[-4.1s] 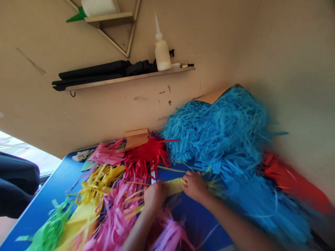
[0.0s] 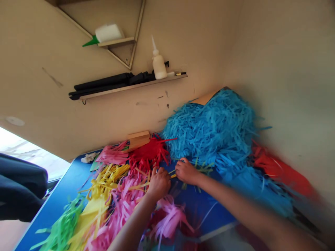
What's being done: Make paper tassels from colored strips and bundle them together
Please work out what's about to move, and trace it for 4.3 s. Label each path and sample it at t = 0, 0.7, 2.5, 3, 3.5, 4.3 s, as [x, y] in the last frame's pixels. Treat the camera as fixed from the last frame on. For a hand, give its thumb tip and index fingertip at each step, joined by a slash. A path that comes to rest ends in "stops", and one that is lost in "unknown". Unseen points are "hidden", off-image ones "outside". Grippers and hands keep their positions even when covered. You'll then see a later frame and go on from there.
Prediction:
yellow fringed paper tassel: [173, 176] [172, 178] hidden [164, 222] [133, 226] [154, 233]
left hand: [170, 181]/[171, 180] [166, 180]/[168, 182] [170, 201]/[176, 195] [161, 212]/[165, 206] [135, 208]/[133, 207] [148, 204]/[151, 207]

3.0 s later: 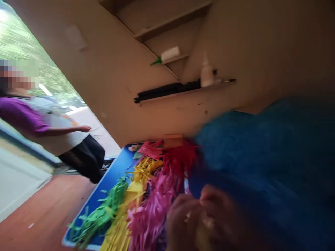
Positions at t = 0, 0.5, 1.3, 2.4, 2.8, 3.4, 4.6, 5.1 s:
yellow fringed paper tassel: [204, 222] [173, 212] [189, 229] [176, 235] [174, 244] [180, 229] [208, 218] [183, 223]
left hand: [201, 211]/[204, 208] [176, 197]/[172, 196] [186, 199]/[186, 204] [209, 213]/[212, 215] [206, 212]/[209, 218] [209, 208]/[211, 213] [211, 213]/[214, 215] [212, 215]/[216, 219]
right hand: [200, 205]/[202, 208] [204, 172]/[201, 172] [202, 169]/[203, 169] [212, 211]/[214, 209] [205, 212]/[207, 213] [215, 204]/[212, 207] [217, 209]/[215, 214] [217, 212]/[217, 217]

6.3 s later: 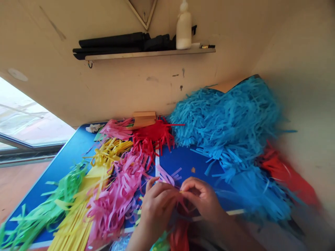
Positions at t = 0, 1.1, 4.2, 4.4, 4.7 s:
yellow fringed paper tassel: [141, 209] [177, 210] [175, 204] [175, 206] [167, 205]
thin white string: hidden hidden [229, 195] [187, 178] [176, 183]
left hand: [176, 194]/[180, 197] [183, 194]/[181, 197] [174, 187]/[169, 185] [171, 189]/[166, 187] [163, 186]/[160, 185]
right hand: [181, 192]/[183, 195] [186, 194]/[184, 196] [249, 149]/[249, 151] [194, 176]/[193, 181] [180, 183]/[180, 188]

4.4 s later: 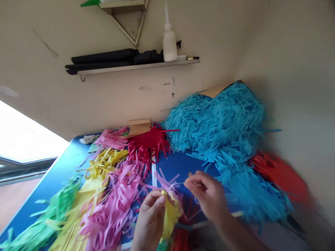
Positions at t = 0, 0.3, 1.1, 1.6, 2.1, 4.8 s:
yellow fringed paper tassel: [170, 215] [165, 213] [167, 214] [166, 216] [167, 216] [159, 221]
thin white string: [181, 184] [170, 191] [168, 193] [167, 194] [169, 188] hidden
left hand: [166, 197]/[162, 196] [158, 195]/[155, 194] [158, 195]/[156, 193] [157, 194]/[157, 193] [160, 196]/[158, 196] [52, 221]/[45, 217]
right hand: [187, 182]/[187, 187] [174, 190]/[174, 195] [171, 193]/[170, 198] [171, 194]/[170, 199] [173, 186]/[171, 190] unknown

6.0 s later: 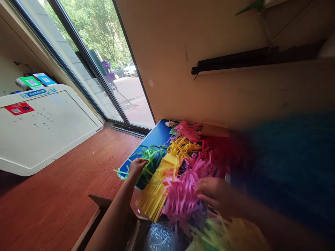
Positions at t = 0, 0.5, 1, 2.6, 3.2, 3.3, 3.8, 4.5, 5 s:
green fringed paper sheet: [146, 162] [149, 168] [133, 131] [247, 181] [251, 190] [252, 191] [256, 194] [256, 193] [262, 192]
stack of green fringed paper: [148, 160] [155, 169] [155, 168] [164, 142] stops
left hand: [149, 160]/[147, 160] [153, 157]/[149, 160] [138, 122]/[139, 124] [243, 190]/[249, 192] [244, 198]/[245, 202] [243, 194]/[242, 198] [244, 184]/[241, 185] [246, 185]/[246, 183] [251, 194]/[253, 196]
right hand: [198, 195]/[196, 198] [162, 180]/[161, 169] [167, 170]/[168, 167] [285, 193]/[284, 186] [270, 207]/[259, 202] [270, 202]/[262, 200] [268, 194]/[267, 197] [266, 192]/[271, 194] [280, 205]/[268, 197]

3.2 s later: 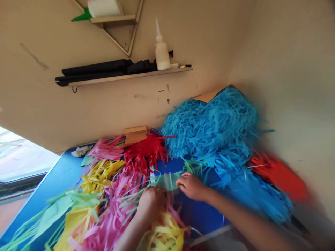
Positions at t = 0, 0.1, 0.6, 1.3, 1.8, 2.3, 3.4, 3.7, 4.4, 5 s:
green fringed paper sheet: [167, 182] [169, 182] [173, 181] [173, 181] [174, 178] [172, 177] [173, 175] stops
left hand: [163, 194]/[166, 196] [162, 192]/[164, 194] [163, 180]/[163, 181] [165, 180]/[166, 176] [168, 186]/[170, 185] [168, 183]/[169, 180] [166, 179]/[169, 179] [168, 180]/[169, 179] [163, 177]/[163, 179] [161, 177]/[160, 180]
right hand: [180, 186]/[175, 187] [179, 182]/[176, 184] [179, 175]/[180, 177] [178, 174]/[181, 173] [184, 180]/[178, 178] [181, 181]/[177, 177] [178, 175]/[179, 175] [177, 172]/[179, 173] [178, 171]/[179, 171] [177, 168]/[179, 168]

